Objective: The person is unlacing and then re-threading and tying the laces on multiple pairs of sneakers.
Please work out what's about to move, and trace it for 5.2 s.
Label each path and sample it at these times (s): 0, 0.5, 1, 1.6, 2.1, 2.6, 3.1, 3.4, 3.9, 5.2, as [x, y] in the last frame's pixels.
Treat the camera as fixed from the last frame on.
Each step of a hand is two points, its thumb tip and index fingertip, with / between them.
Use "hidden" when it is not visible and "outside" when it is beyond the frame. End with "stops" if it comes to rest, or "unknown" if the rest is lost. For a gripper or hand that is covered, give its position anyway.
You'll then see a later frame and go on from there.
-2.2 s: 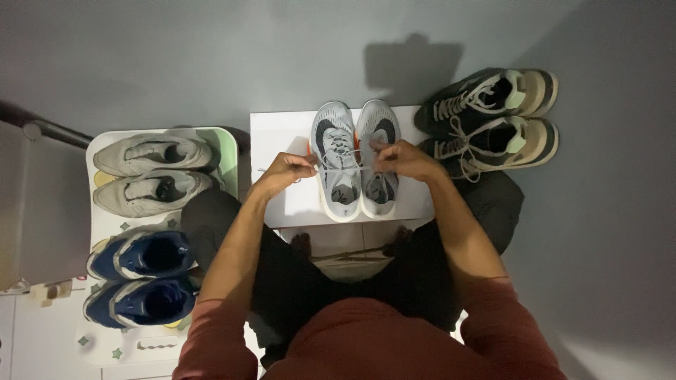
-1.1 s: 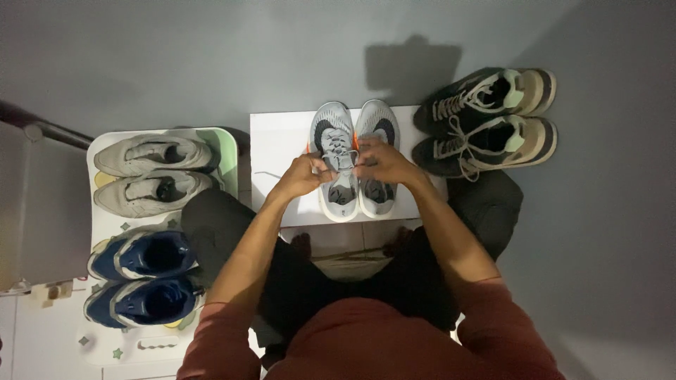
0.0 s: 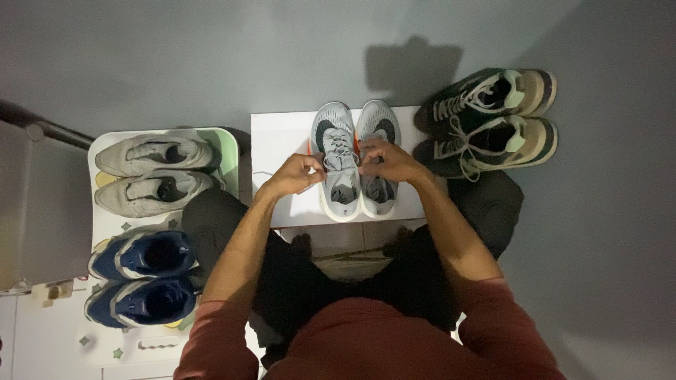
right hand: [356, 170]/[362, 170] [360, 167]/[364, 170] [363, 168]/[367, 171] [366, 165]/[370, 170] [369, 167]/[375, 171] [372, 167]/[377, 170] [372, 166]/[380, 170] [375, 163]/[379, 168] [355, 170]/[359, 168] [359, 171]/[367, 175]

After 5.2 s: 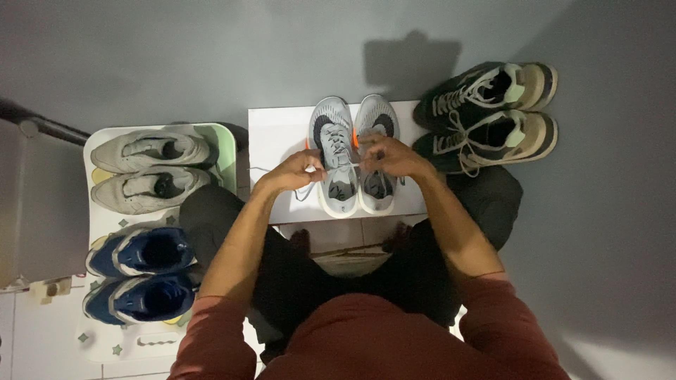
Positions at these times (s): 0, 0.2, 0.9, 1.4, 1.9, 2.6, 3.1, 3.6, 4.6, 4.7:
left hand: [326, 176]/[326, 176] [323, 177]/[318, 180] [318, 181]/[310, 183] [313, 178]/[306, 181] [310, 177]/[303, 182] [334, 178]/[332, 160] [332, 174]/[335, 157] [323, 174]/[331, 162] [324, 173]/[338, 153] [325, 173]/[339, 157]
right hand: [358, 166]/[366, 170] [360, 161]/[365, 168] [362, 163]/[367, 167] [367, 163]/[372, 166] [369, 164]/[377, 167] [351, 175]/[354, 177] [343, 168]/[346, 149] [349, 175]/[348, 157] [335, 180]/[344, 162] [336, 180]/[346, 162]

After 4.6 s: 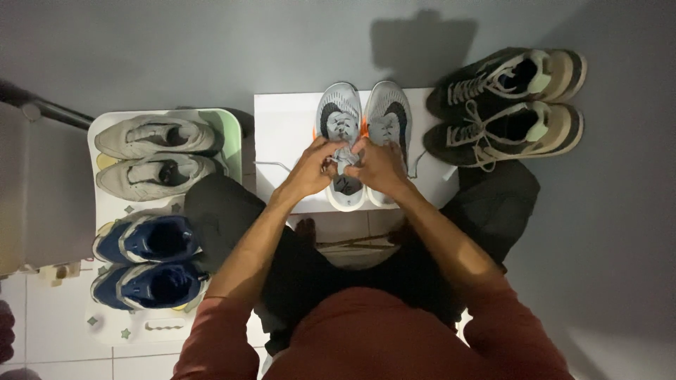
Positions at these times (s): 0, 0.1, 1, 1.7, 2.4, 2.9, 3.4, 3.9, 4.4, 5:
left hand: [331, 165]/[346, 144] [332, 165]/[347, 149] [334, 162]/[343, 153] [340, 164]/[338, 156] [340, 156]/[344, 154] [337, 142]/[339, 145] [336, 153]/[340, 145] [336, 144]/[341, 142] [337, 141]/[338, 129] [334, 149]/[337, 145]
right hand: [342, 173]/[353, 153] [344, 173]/[354, 154] [356, 149]/[360, 153] [356, 153]/[352, 150] [363, 153]/[360, 139] [360, 149]/[358, 145] [360, 152]/[354, 149] [358, 153]/[354, 141] [341, 147]/[344, 145] [348, 145]/[346, 142]

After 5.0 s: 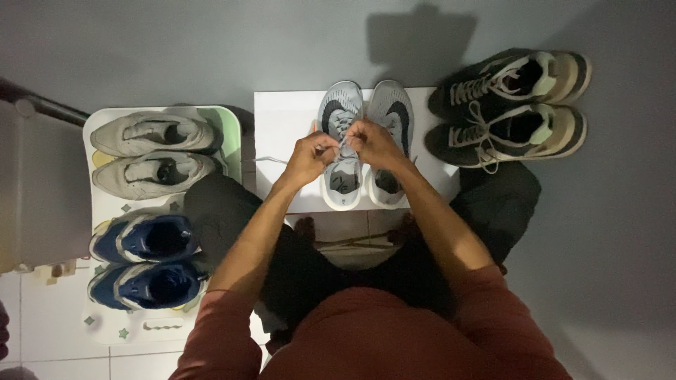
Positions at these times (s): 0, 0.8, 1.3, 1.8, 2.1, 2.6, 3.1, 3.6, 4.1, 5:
left hand: [336, 149]/[339, 144] [333, 147]/[329, 154] [331, 148]/[336, 146] [328, 139]/[331, 139] [332, 138]/[336, 137] [333, 140]/[338, 137] [337, 141]/[340, 129] [336, 148]/[339, 135] [338, 156]/[341, 143] [336, 167]/[339, 148]
right hand: [350, 144]/[349, 142] [340, 144]/[336, 142] [344, 145]/[344, 143] [350, 165]/[353, 143] [351, 158]/[351, 154] [347, 159]/[348, 155] [361, 163]/[364, 164] [367, 171]/[372, 174] [378, 179]/[383, 182] [361, 143]/[361, 146]

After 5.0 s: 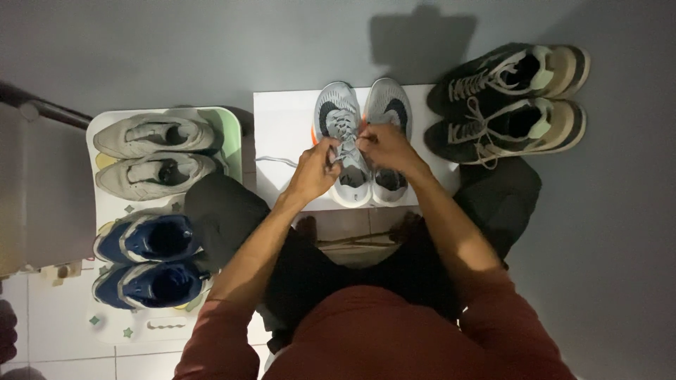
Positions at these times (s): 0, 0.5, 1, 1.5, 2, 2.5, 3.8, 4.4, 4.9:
left hand: [335, 165]/[338, 146] [337, 166]/[348, 147] [346, 169]/[351, 160] [349, 169]/[349, 158] [342, 151]/[349, 141] [348, 151]/[346, 146] [348, 143]/[355, 141] [347, 149]/[351, 139] [340, 172]/[336, 163]
right hand: [359, 141]/[360, 144] [369, 133]/[363, 138] [366, 132]/[360, 128] [363, 138]/[362, 128] [365, 144]/[363, 140] [372, 148]/[376, 152] [370, 148]/[367, 136] [381, 148]/[386, 149] [362, 156]/[371, 139]

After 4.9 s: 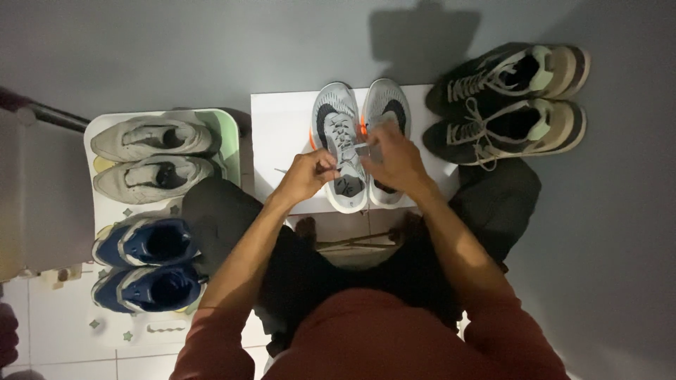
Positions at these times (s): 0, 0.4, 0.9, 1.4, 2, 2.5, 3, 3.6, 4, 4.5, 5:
left hand: [338, 174]/[334, 164] [328, 171]/[329, 165] [311, 178]/[311, 176] [300, 191]/[301, 193] [310, 185]/[309, 171] [342, 172]/[336, 151] [341, 175]/[343, 174] [334, 168]/[342, 164] [325, 160]/[333, 158] [329, 154]/[331, 160] [325, 138]/[335, 127]
right hand: [360, 158]/[369, 141] [358, 161]/[367, 161] [367, 158]/[372, 161] [368, 153]/[368, 150] [358, 161]/[350, 137] [356, 170]/[355, 160] [344, 174]/[346, 175] [350, 177]/[349, 168] [376, 169]/[388, 175] [431, 110]/[422, 133] [423, 70]/[410, 76]

